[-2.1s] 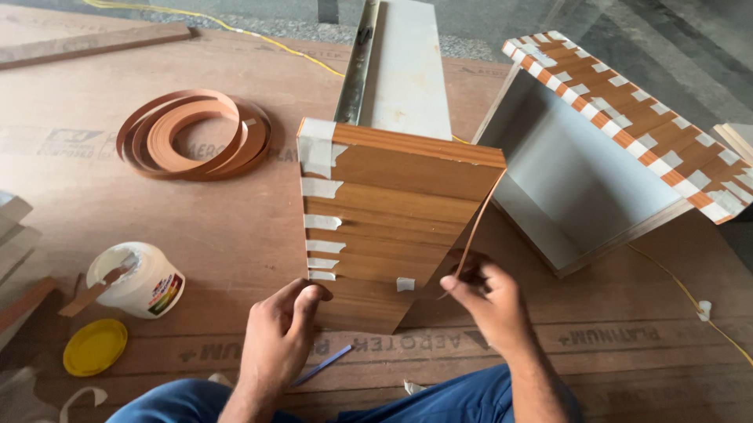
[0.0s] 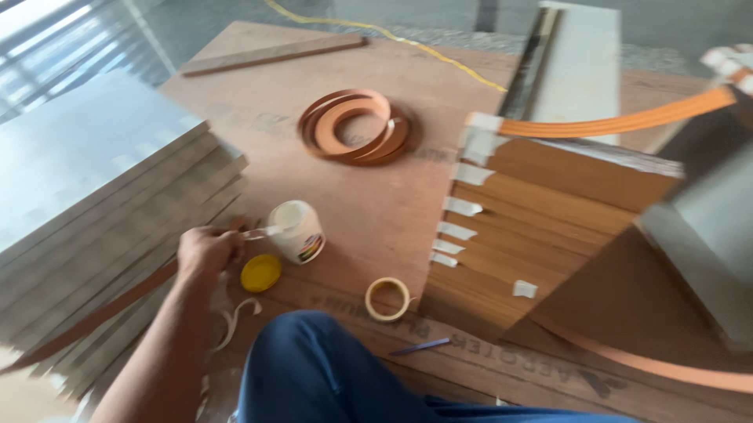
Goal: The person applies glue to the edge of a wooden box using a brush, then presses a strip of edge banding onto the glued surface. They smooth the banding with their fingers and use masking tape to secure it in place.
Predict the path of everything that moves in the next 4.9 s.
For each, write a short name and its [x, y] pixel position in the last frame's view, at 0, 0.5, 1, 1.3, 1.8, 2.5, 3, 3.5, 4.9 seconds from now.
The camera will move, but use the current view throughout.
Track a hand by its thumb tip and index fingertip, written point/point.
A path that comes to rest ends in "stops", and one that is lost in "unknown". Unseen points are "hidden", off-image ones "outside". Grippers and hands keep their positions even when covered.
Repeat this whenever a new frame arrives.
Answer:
small flat glue spreader: [253, 234] [283, 201] [667, 221] [700, 185] [683, 178] [620, 243] [506, 227] [616, 250] outside
left hand: [235, 239]/[238, 241] [270, 236]/[275, 235] [571, 252]/[573, 221] [596, 233]/[637, 193] [588, 227]/[627, 183] [554, 298]/[579, 243] [472, 260]/[477, 238] [538, 277]/[545, 239] [667, 248]/[707, 201]

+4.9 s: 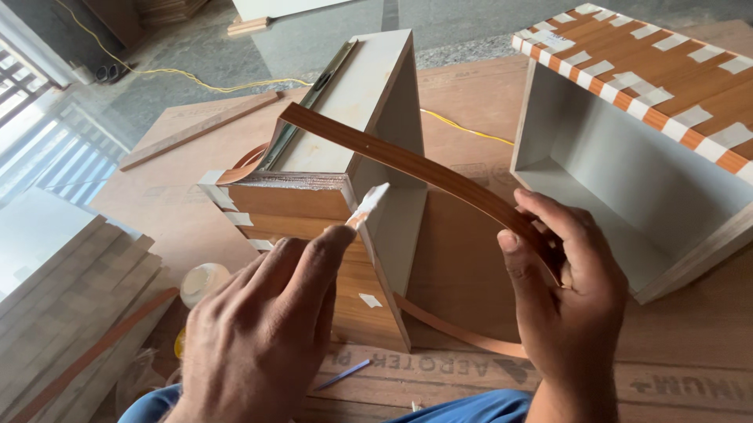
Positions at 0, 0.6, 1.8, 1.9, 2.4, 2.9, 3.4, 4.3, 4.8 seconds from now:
long wood-grain edge banding strip: [506, 214] [501, 216] [516, 227] [516, 225] [454, 179] [383, 137] [371, 158] [429, 205] [468, 233]
small flat glue spreader: [362, 211] [383, 246] [376, 268] [387, 254] [291, 255] [215, 219] [184, 184] [302, 223] [316, 226]
left hand: [332, 274]/[340, 228] [343, 294]/[345, 266] [364, 327]/[369, 277] [367, 318]/[368, 267] [290, 300]/[284, 266] [234, 238]/[225, 219] [210, 211]/[208, 192] [289, 278]/[285, 240] [309, 273]/[305, 241]
right hand: [506, 235]/[524, 200] [504, 238]/[517, 203] [510, 241]/[527, 207] [511, 242]/[527, 207] [454, 206]/[458, 194] [366, 158]/[364, 118] [361, 162]/[360, 132] [407, 214]/[410, 154] [457, 250]/[478, 191]

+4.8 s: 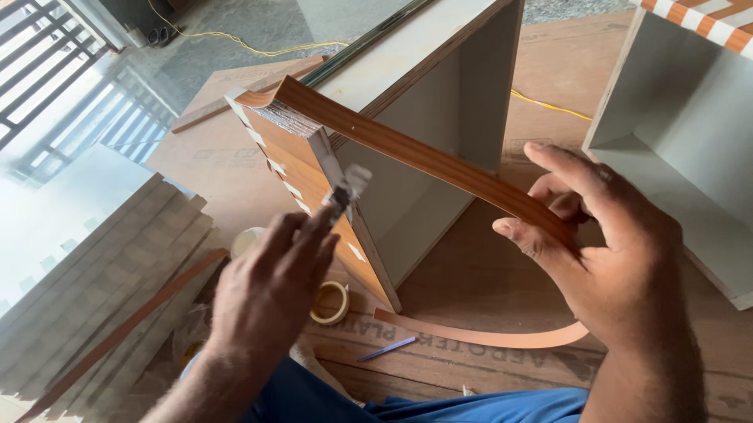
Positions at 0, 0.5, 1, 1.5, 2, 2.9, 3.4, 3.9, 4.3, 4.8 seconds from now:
long wood-grain edge banding strip: [518, 203] [521, 207] [527, 216] [527, 215] [526, 216] [560, 206] [597, 136] [581, 161] [568, 171] [541, 172]
small flat glue spreader: [344, 194] [344, 224] [350, 211] [354, 244] [357, 244] [312, 181] [301, 142] [319, 164] [332, 172] [325, 163]
left hand: [335, 244]/[331, 209] [326, 268]/[330, 239] [341, 257]/[338, 225] [335, 284]/[345, 249] [344, 280]/[345, 253] [262, 239]/[290, 193] [261, 217]/[281, 172] [301, 227]/[315, 181] [308, 232]/[318, 186] [294, 238]/[310, 205]
right hand: [503, 223]/[534, 150] [500, 227]/[533, 153] [496, 233]/[530, 157] [496, 230]/[529, 157] [497, 228]/[529, 158] [533, 215]/[578, 164] [564, 154]/[611, 76] [538, 180]/[584, 107] [524, 181]/[566, 117] [527, 198]/[557, 137]

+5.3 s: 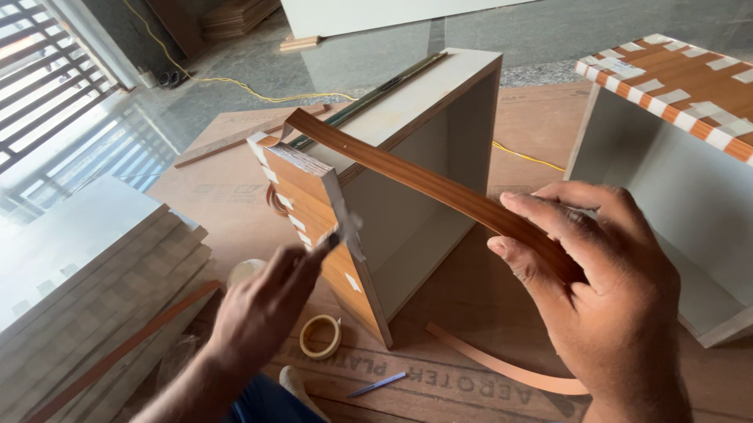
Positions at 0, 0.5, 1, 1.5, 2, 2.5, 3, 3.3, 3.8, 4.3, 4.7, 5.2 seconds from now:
long wood-grain edge banding strip: [500, 220] [489, 222] [488, 228] [485, 237] [484, 239] [487, 242] [484, 243] [483, 245] [481, 248] [485, 248] [489, 249] [490, 239]
small flat glue spreader: [337, 235] [333, 228] [346, 251] [336, 243] [339, 238] [335, 242] [336, 238] [336, 234] [344, 259] [345, 260] [354, 264] [305, 192]
left hand: [312, 281]/[323, 245] [318, 278]/[321, 240] [317, 295]/[332, 258] [324, 296]/[325, 258] [319, 290]/[324, 256] [316, 293]/[320, 263] [321, 286]/[322, 255] [324, 285]/[325, 253] [324, 297]/[332, 266] [326, 304]/[333, 270] [328, 316]/[343, 282] [285, 236]/[289, 206]
right hand: [494, 240]/[515, 195] [485, 245]/[504, 198] [481, 250]/[497, 204] [478, 255]/[492, 212] [476, 258]/[491, 216] [475, 262]/[493, 220] [476, 261]/[490, 222] [476, 265]/[489, 223] [474, 267]/[487, 226] [475, 266]/[489, 225] [481, 264]/[498, 228] [484, 253]/[508, 223]

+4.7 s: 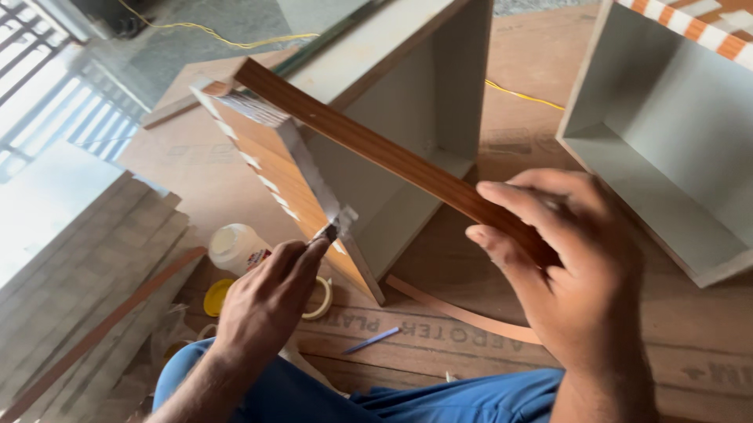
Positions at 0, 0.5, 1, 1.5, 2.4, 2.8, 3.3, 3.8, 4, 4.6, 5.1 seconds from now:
wooden drawer box with metal slide rail: [349, 147] [349, 147] [349, 147] [349, 147] [349, 147] [349, 147] [349, 147] [349, 147] [349, 147] [325, 140] [334, 147]
long wood-grain edge banding strip: [480, 208] [481, 197] [474, 151] [460, 151] [448, 153] [437, 154] [476, 173] [518, 210] [495, 229] [447, 226] [452, 236]
small flat glue spreader: [334, 228] [237, 147] [184, 162] [187, 169] [172, 115] [172, 137] [137, 245] [222, 259] stops
left hand: [309, 284]/[322, 248] [247, 201]/[247, 166] [226, 207]/[230, 169] [222, 194]/[237, 163] [220, 155]/[232, 132] [245, 171]/[256, 139] [180, 254]/[164, 240] [241, 253]/[223, 254] [229, 255]/[201, 251] [324, 248]/[335, 154] [366, 266]/[353, 222]
right hand: [471, 226]/[491, 184] [474, 213]/[503, 177] [467, 171]/[495, 113] [455, 180]/[478, 118] [452, 188]/[470, 132] [442, 192]/[458, 136] [495, 218]/[511, 173] [528, 255]/[547, 220] [506, 266]/[522, 225] [443, 244]/[455, 193] [440, 247]/[456, 196]

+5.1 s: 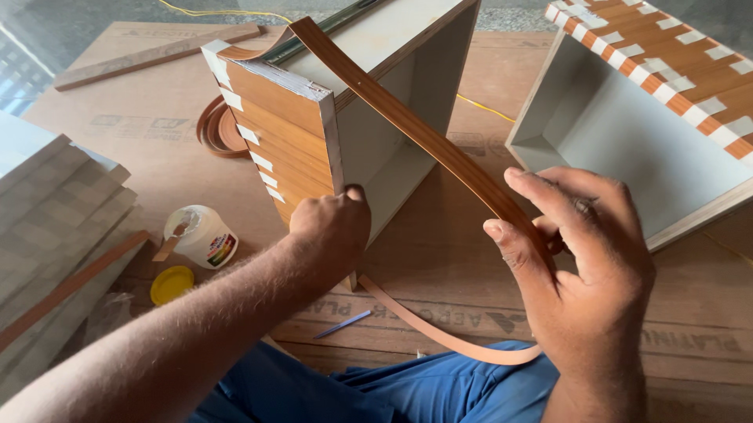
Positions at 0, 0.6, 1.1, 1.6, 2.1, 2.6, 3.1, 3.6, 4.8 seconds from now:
long wood-grain edge banding strip: [506, 209] [500, 206] [506, 202] [494, 207] [552, 173] [546, 138] [541, 131] [522, 140] [499, 187]
left hand: [357, 249]/[344, 205] [279, 266]/[285, 231] [248, 253]/[201, 217] [250, 258]/[218, 237] [149, 236]/[223, 223] [329, 173]/[280, 73] [354, 163]/[284, 85] [361, 161]/[326, 92] [352, 240]/[350, 179]
right hand: [488, 220]/[517, 173] [500, 235]/[519, 194] [511, 248]/[534, 219] [494, 242]/[513, 207] [559, 212]/[572, 192] [539, 177]/[563, 142] [537, 167]/[566, 139] [516, 171]/[540, 137] [487, 203]/[504, 163]

